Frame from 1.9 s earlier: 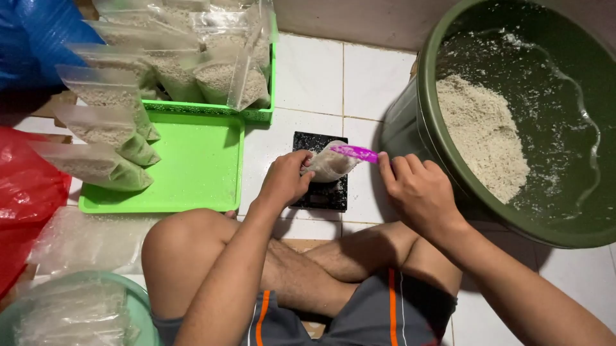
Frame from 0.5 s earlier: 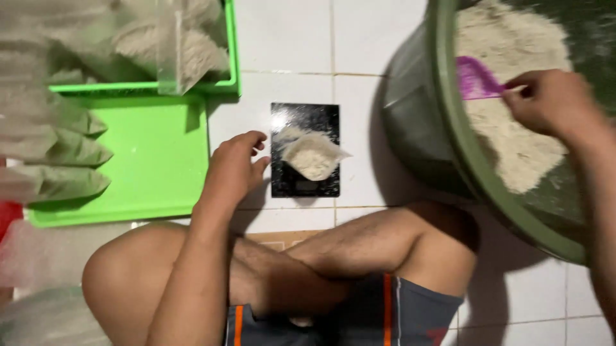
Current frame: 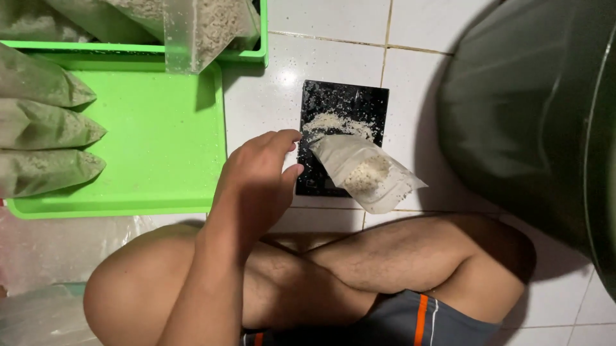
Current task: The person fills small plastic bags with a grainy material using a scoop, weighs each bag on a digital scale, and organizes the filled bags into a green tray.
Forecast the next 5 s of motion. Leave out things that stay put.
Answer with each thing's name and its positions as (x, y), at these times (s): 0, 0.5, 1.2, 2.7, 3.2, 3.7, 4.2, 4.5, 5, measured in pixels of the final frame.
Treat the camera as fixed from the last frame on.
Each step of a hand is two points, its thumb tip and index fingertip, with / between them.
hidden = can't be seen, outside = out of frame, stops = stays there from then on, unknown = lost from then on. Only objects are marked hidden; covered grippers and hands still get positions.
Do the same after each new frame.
clear zip bag of grains: (363, 173) (363, 173) (360, 173) (350, 170) (341, 172) (340, 171) (342, 174) (347, 173) (356, 174)
left hand: (298, 170)/(301, 135) (298, 172)/(304, 139) (316, 185)/(331, 165) (316, 170)/(328, 166) (312, 167)/(322, 166) (314, 158)/(323, 163) (314, 163)/(333, 166) (321, 165)/(332, 173) (321, 167)/(341, 169)

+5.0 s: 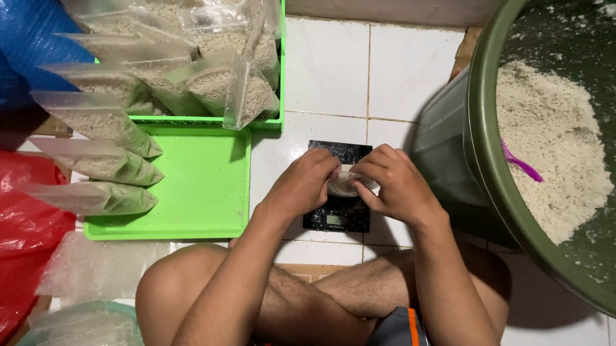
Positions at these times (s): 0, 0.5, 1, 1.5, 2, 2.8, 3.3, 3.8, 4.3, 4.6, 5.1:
clear zip bag of grains: (345, 182) (344, 180) (343, 181) (342, 181) (341, 181) (352, 181) (356, 181) stops
left hand: (321, 173)/(334, 175) (316, 172)/(329, 173) (322, 178)/(331, 177) (326, 178)/(335, 178) (325, 180)/(334, 179) (331, 176)/(343, 174) (332, 177)/(344, 173) (338, 177)/(351, 173) stops
right hand: (359, 183)/(358, 176) (364, 178)/(359, 181) (355, 179)/(358, 178) (352, 180)/(355, 179) (350, 181)/(353, 182) (365, 180)/(368, 180) (370, 185)/(369, 178) (374, 183)/(377, 181) (385, 186)/(385, 181) (389, 185)/(392, 182) (378, 186)/(383, 181)

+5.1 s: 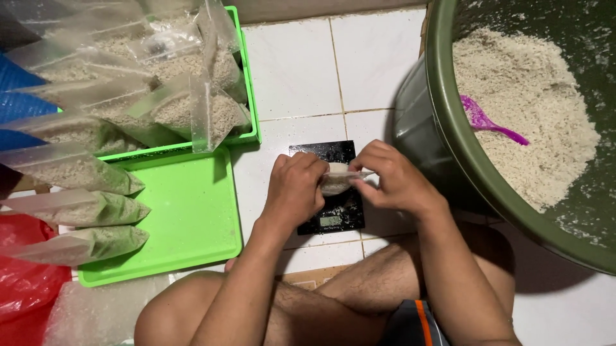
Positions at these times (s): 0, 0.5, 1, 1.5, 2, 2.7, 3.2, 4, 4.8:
clear zip bag of grains: (335, 179) (331, 177) (400, 148) (568, 71) (551, 94) (543, 101) (560, 166) (111, 230) (106, 161)
left hand: (312, 182)/(326, 172) (316, 181)/(324, 166) (391, 186)/(358, 130) (521, 56)/(579, 18) (497, 88)/(574, 40) (493, 93)/(574, 41) (468, 227)/(412, 175) outside outside
right hand: (355, 179)/(358, 174) (348, 174)/(348, 176) (481, 159)/(486, 152) (591, 120)/outside (556, 117)/(591, 73) (560, 114)/outside unknown

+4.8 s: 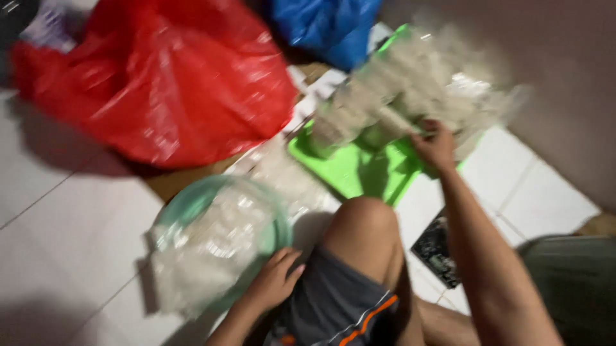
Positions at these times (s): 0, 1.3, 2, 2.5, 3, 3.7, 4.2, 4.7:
clear zip bag of grains: (390, 125) (404, 135) stops
black digital scale: (443, 246) (443, 246) (443, 246) (456, 249) (466, 250) outside outside outside
empty clear plastic bag: hidden (232, 228) (245, 207) (245, 207) (245, 207) hidden hidden hidden
left hand: (299, 270)/(299, 253) (266, 282)/(223, 236) (374, 300)/(375, 279) (447, 239)/(422, 247) (445, 247)/(428, 246) outside outside outside
right hand: (410, 135)/(425, 125) outside (536, 342)/(533, 327) (468, 275)/(466, 273) (487, 276)/(479, 273) outside outside outside

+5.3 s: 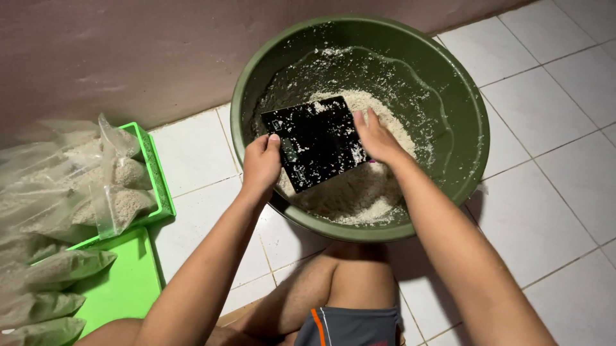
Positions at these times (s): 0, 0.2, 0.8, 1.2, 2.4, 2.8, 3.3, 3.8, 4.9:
black digital scale: (315, 142) (320, 134) (311, 131) (308, 120) (303, 127) (321, 132) (349, 114) (359, 110) (361, 109)
left hand: (276, 138)/(283, 141) (278, 131)/(279, 134) (286, 136)/(287, 148) (282, 124)/(285, 134) (268, 134)/(271, 137) (277, 136)/(282, 144) (367, 146)/(346, 102) (348, 135)/(317, 94) (348, 136)/(318, 92)
right hand: (349, 115)/(362, 114) (383, 107)/(367, 121) (328, 157)/(331, 119) (324, 158)/(329, 113) (319, 150)/(321, 108) (359, 110)/(355, 125) (399, 103)/(392, 109) (409, 100)/(403, 108) (413, 97)/(408, 102)

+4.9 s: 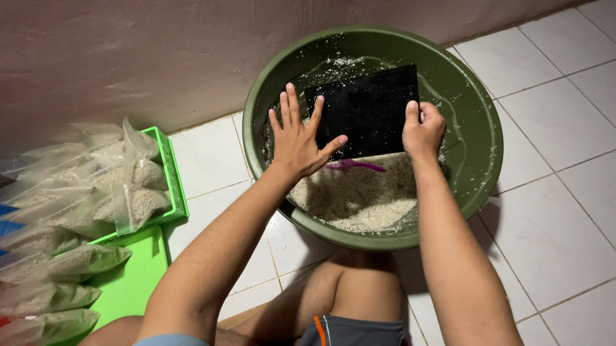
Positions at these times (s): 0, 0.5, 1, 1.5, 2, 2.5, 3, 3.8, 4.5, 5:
black digital scale: (364, 113) (366, 113) (365, 116) (368, 113) (373, 108) (375, 109) (367, 112) (318, 100) (259, 140) (217, 235)
left hand: (346, 138)/(319, 96) (318, 139)/(300, 131) (326, 126)/(291, 111) (346, 158)/(308, 124) (337, 152)/(306, 123) (314, 149)/(298, 129) (315, 124)/(289, 101) (285, 91)/(289, 93) (215, 133)/(224, 139) (169, 234)/(187, 233)
right hand: (414, 102)/(409, 107) (415, 103)/(411, 108) (413, 103)/(409, 109) (416, 103)/(412, 109) (423, 100)/(419, 107) (426, 102)/(421, 109) (417, 101)/(415, 105) (408, 164)/(410, 99) (330, 138)/(320, 130) (250, 225)/(252, 217)

